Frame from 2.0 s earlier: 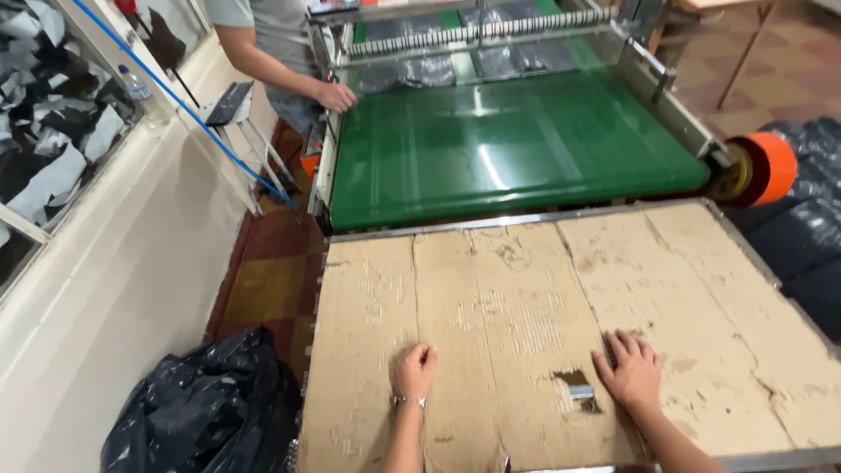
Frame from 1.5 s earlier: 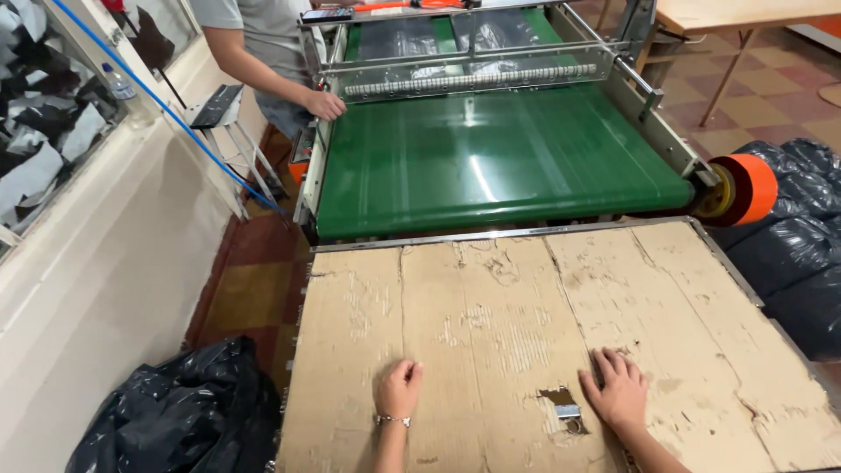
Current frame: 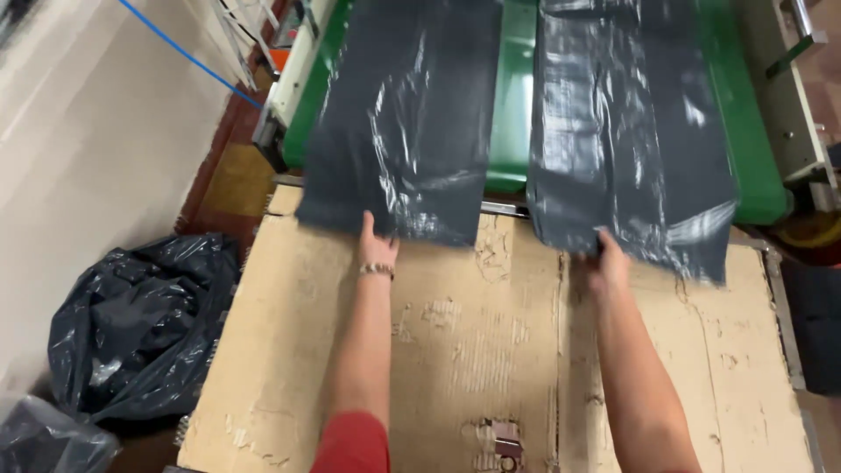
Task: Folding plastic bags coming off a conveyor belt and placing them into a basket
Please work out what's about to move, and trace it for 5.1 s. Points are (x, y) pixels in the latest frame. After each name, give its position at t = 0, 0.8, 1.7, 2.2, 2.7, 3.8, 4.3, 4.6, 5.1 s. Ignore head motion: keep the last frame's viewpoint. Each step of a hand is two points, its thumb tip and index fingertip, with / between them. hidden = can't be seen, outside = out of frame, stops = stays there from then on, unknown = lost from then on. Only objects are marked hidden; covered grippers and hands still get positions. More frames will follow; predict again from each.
dark grey plastic bag bundle: (407, 105) outside (339, 355) (357, 319) (367, 312) (368, 389) (384, 404) (423, 425) (379, 391)
dark grey plastic bag bundle: (628, 125) (626, 279) stops
left hand: (369, 205)/(380, 212) outside (281, 428)/(273, 432) (412, 363)/(394, 320) (413, 354)/(398, 320) (312, 394)/(292, 368) outside (384, 364)/(396, 389) (343, 370)/(328, 350)
right hand: (600, 225)/(602, 234) outside (482, 390)/(497, 377) (474, 267)/(499, 259) (455, 236)/(486, 218) (502, 421)/(485, 412) outside/(360, 457) outside (608, 469)/(616, 464)

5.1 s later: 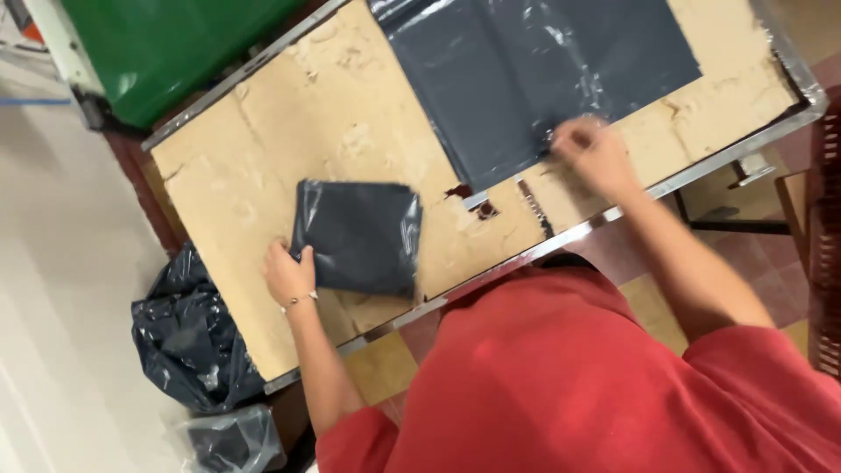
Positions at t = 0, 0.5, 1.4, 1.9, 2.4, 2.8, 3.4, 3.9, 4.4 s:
dark grey plastic bag bundle: (539, 72) outside outside outside (715, 46) (490, 8) (501, 14) (506, 4) (523, 85)
left hand: (318, 242)/(296, 238) (504, 180)/(485, 135) unknown
right hand: (551, 148)/(556, 139) outside (596, 24)/(623, 3) outside outside outside outside outside (642, 61)/(629, 60)

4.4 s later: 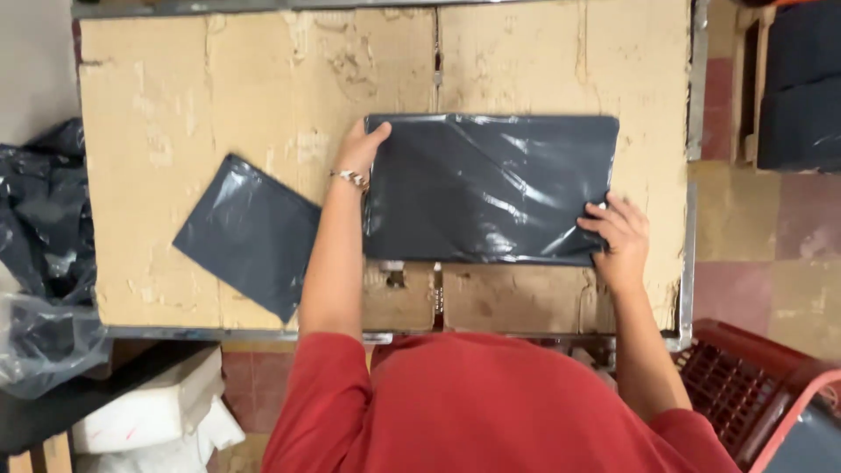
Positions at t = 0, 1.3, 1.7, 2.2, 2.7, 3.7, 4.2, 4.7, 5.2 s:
dark grey plastic bag bundle: (252, 234) (252, 234) (252, 234) (262, 273) (305, 223) (331, 377) outside hidden hidden
dark grey plastic bag bundle: (486, 188) (553, 229) (568, 245) (273, 264) (240, 250) outside outside outside outside
left hand: (390, 122)/(380, 112) (495, 177)/(487, 183) (532, 203)/(527, 180) (232, 231)/(200, 220) (221, 211)/(200, 200) (318, 458)/(314, 436) outside outside/(702, 471) outside
right hand: (589, 228)/(579, 223) (587, 278)/(573, 275) (589, 278)/(581, 276) (361, 269)/(370, 242) (314, 264)/(331, 242) (368, 442)/(379, 402) outside outside outside

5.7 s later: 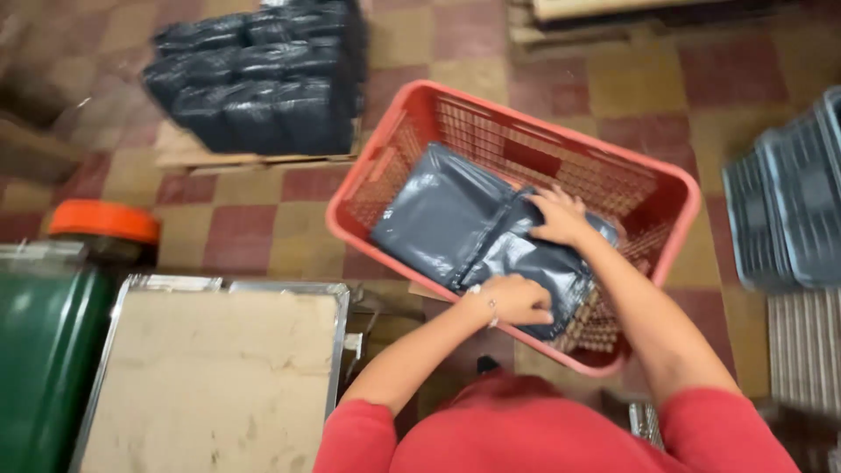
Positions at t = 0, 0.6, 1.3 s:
dark grey plastic bag bundle: (539, 263) (419, 308) hidden
left hand: (549, 322)/(543, 313) outside outside
right hand: (528, 235)/(524, 200) (295, 427)/(293, 421) outside/(207, 469)

